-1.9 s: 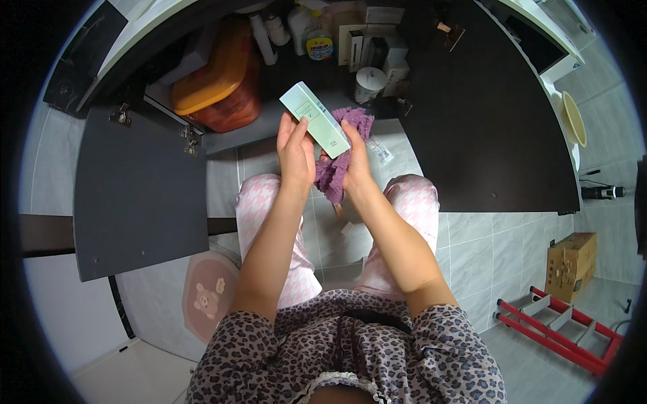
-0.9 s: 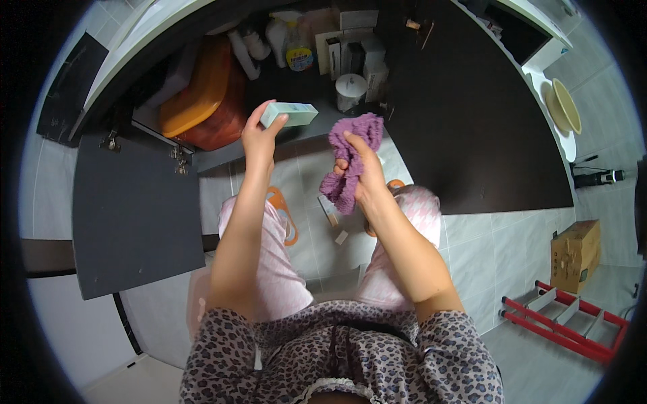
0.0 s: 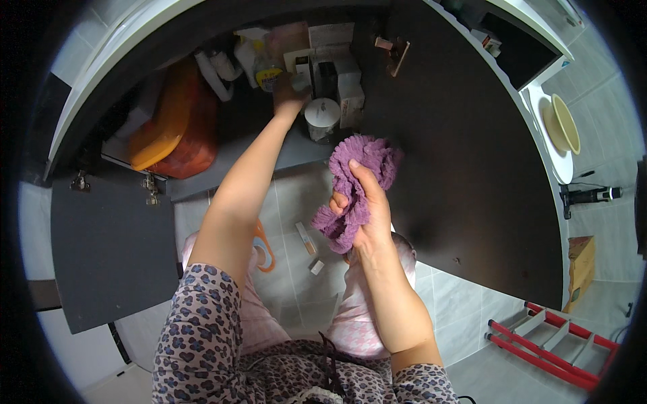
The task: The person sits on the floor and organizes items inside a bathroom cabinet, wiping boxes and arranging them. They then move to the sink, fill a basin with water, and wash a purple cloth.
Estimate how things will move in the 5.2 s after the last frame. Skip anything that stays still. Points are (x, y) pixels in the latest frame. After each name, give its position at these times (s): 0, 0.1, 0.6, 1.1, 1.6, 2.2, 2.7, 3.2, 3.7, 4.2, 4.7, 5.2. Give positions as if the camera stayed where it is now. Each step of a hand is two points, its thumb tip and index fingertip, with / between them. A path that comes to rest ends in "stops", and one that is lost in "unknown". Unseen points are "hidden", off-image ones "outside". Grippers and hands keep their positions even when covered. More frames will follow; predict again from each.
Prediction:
purple cloth: (354, 184) (355, 186) (353, 185) (353, 185) (358, 178) (348, 189) (341, 191) (340, 184) (247, 222) (270, 182) (279, 185) (268, 195)
mint green carton: (301, 84) (306, 86) (314, 89) (315, 89) hidden hidden hidden hidden (324, 88) stops
small white box: (316, 267) (316, 267) (316, 267) (316, 267) (316, 267) (321, 264) (320, 261) (290, 242) (230, 199) (266, 229) (267, 240) (253, 233)
left hand: (307, 89)/(294, 73) (310, 90)/(297, 76) (315, 99)/(305, 91) (307, 95)/(311, 101) (271, 136)/(274, 126) (327, 274)/(317, 258) (321, 264)/(316, 255) (275, 212)/(285, 212) (225, 178)/(266, 176) (261, 182)/(284, 176) (272, 183)/(284, 186) (223, 174)/(246, 165)
right hand: (357, 164)/(349, 170) (358, 165)/(351, 170) (354, 164)/(347, 169) (352, 162)/(345, 169) (400, 144)/(352, 140) (377, 157)/(354, 154) (369, 150)/(341, 149) (351, 166)/(333, 155) (261, 243)/(237, 222) (273, 192)/(274, 163) (299, 165)/(284, 169) (252, 215)/(250, 198)

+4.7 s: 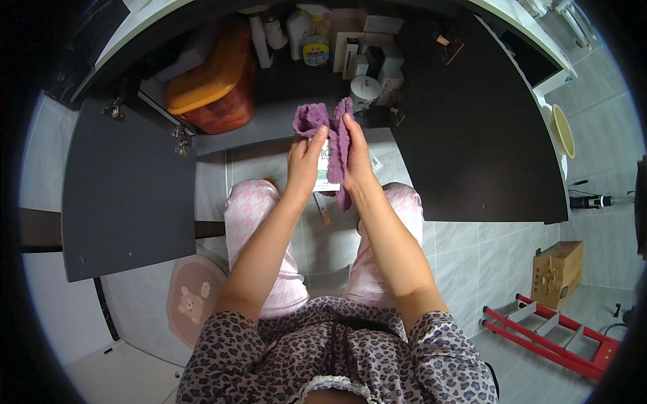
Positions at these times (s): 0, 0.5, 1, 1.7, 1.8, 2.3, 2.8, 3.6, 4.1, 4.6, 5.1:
purple cloth: (329, 131) (319, 138) (338, 128) (357, 103) (361, 106) (342, 111) (330, 130) (341, 165) (352, 151) (360, 151) (404, 110)
small white box: (326, 167) (326, 154) (358, 107) (406, 57) (378, 34) (362, 27) hidden hidden hidden hidden hidden
left hand: (320, 131)/(325, 139) (277, 116)/(295, 115) (316, 122)/(299, 103) (331, 57)/(333, 53) (335, 49)/(336, 35) (338, 45)/(332, 25) (333, 41)/(324, 35) (363, 113)/(340, 95) (382, 14)/outside (377, 12)/outside (315, 189)/(311, 177)
right hand: (350, 116)/(335, 119) (306, 151)/(299, 141) (326, 119)/(319, 147) (367, 82)/(360, 112) (364, 88)/(361, 120) (343, 96)/(346, 128) (321, 120)/(337, 145) (327, 151)/(337, 167) (342, 136)/(331, 147) (360, 128)/(344, 132) (420, 87)/(405, 86)

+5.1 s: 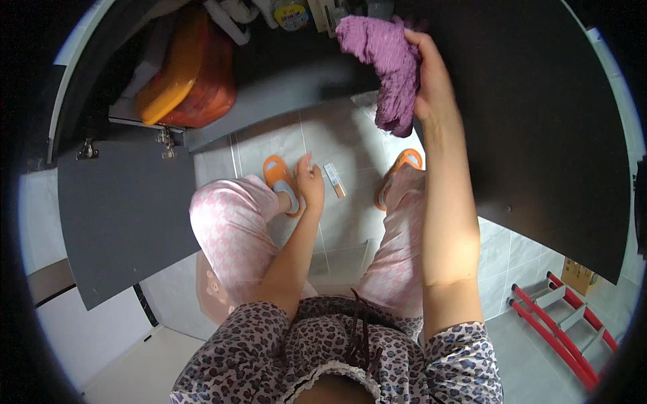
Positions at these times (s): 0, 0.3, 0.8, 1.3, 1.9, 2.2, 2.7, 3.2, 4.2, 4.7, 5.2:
purple cloth: (388, 66) (338, 97) (319, 184) (345, 104) (266, 124) (316, 82) (354, 71) (315, 91) (304, 123) (327, 133) (310, 149)
slim white and tan carton: (335, 180) (335, 180) (325, 168) (324, 167) (204, 133) (252, 121) (297, 114) (221, 83) (168, 126) (275, 31) (308, 16)
left hand: (314, 166)/(308, 154) (331, 202)/(320, 200) (336, 196)/(330, 196) (330, 173)/(331, 171) (255, 131)/(280, 134) (305, 113)/(314, 117) (318, 114)/(319, 100) (270, 94)/(230, 79) (264, 91)/(275, 79) (305, 45)/(301, 36) (331, 41)/(324, 37)
right hand: (404, 30)/(384, 32) (339, 112)/(350, 122) (342, 193)/(342, 193) (354, 119)/(356, 103) (262, 145)/(293, 80) (311, 91)/(359, 58) (377, 53)/(354, 49) (302, 94)/(295, 84) (314, 81)/(300, 90) (322, 119)/(335, 118) (308, 142)/(322, 141)

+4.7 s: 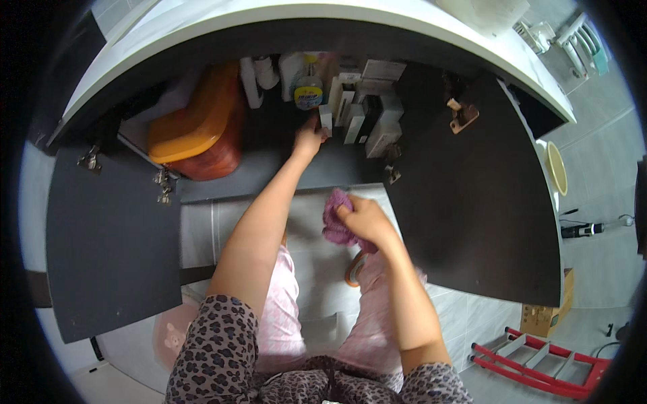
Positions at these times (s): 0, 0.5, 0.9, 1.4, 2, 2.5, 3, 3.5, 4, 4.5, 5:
purple cloth: (339, 219) (325, 231) (324, 233) (323, 233) (322, 234) (326, 237) (342, 282) (384, 266) (353, 276) (386, 206) (264, 316)
slim white and tan carton: (326, 121) (345, 111) (346, 110) (346, 111) (346, 113) (355, 112) (355, 112) (355, 112) (355, 112) hidden hidden
long clear plastic packet: (357, 204) (357, 204) (357, 204) (357, 204) (357, 204) (357, 204) (357, 204) (343, 210) (330, 215) (344, 256) (305, 356)
left hand: (324, 131)/(322, 120) (342, 130)/(335, 124) (342, 130)/(335, 128) (340, 130)/(335, 118) (340, 129)/(335, 118) (337, 132)/(339, 126) (361, 228)/(365, 227) (363, 214)/(364, 210) (355, 232)/(354, 232) (315, 243)/(313, 238) (262, 309)/(256, 306)
right hand: (339, 208)/(345, 207) (326, 226)/(334, 226) (325, 229)/(333, 227) (325, 231)/(333, 229) (323, 231)/(331, 230) (326, 234)/(333, 232) (348, 295)/(346, 283) (359, 298)/(364, 294) (356, 293)/(356, 280) (386, 220)/(381, 199) (265, 334)/(255, 288)

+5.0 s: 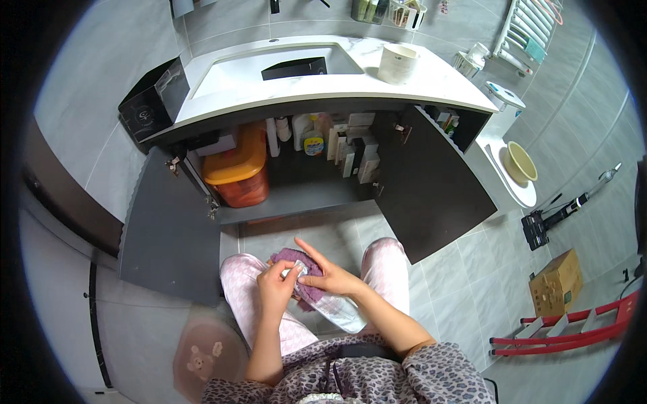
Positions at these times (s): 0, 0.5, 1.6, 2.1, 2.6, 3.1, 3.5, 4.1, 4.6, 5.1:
purple cloth: (300, 269) (305, 321) (300, 221) (281, 212) (287, 221) (306, 228) (350, 232) (371, 218) (360, 222) (342, 225)
long clear plastic packet: (332, 303) (250, 303) (296, 189) (280, 176) stops
white plastic tub: (397, 64) (397, 64) (397, 64) (397, 64) (397, 64) (395, 60) (445, 73) (478, 192) hidden hidden
left hand: (297, 269)/(293, 268) (203, 274)/(201, 276) (252, 234)/(240, 221) (248, 233)/(238, 222) (281, 234)/(263, 212) (313, 216)/(298, 201) (344, 220)/(330, 203) (350, 217)/(339, 204) (334, 221)/(323, 210) (344, 231)/(327, 206)
right hand: (301, 281)/(293, 249) (292, 320)/(267, 284) (305, 201)/(305, 203) (282, 191)/(284, 194) (288, 204)/(283, 206) (384, 53)/(397, 43) (460, 72)/(469, 76) (481, 190)/(484, 194) (461, 179)/(470, 174) (511, 270)/(516, 262)

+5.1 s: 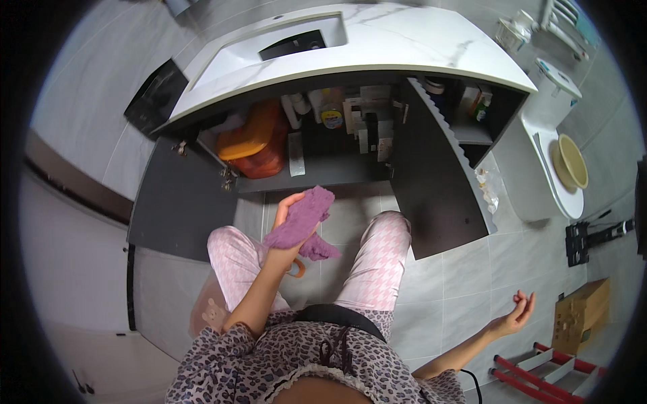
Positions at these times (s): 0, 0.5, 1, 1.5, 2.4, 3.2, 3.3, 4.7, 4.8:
purple cloth: (302, 221) (278, 243) (376, 24) (389, 53) (377, 49) (365, 54) stops
black open-top storage box: (156, 98) (156, 98) (155, 95) (165, 89) (250, 176) (288, 242) (289, 242) (313, 247) (315, 249)
left hand: (318, 223)/(304, 195) (240, 222)/(285, 217) (153, 103)/(133, 92) (169, 112)/(158, 105) (221, 230)/(218, 227) (248, 280)/(245, 276) (248, 280)/(244, 276) (259, 250)/(254, 218) (266, 246)/(270, 229)
right hand: (521, 302)/(530, 293) (271, 266)/(249, 234) (352, 2)/outside (366, 44)/(378, 26) (356, 36)/(374, 7) (285, 215)/(280, 198) (286, 215)/(281, 198) (315, 220)/(311, 215) (310, 221)/(306, 216)

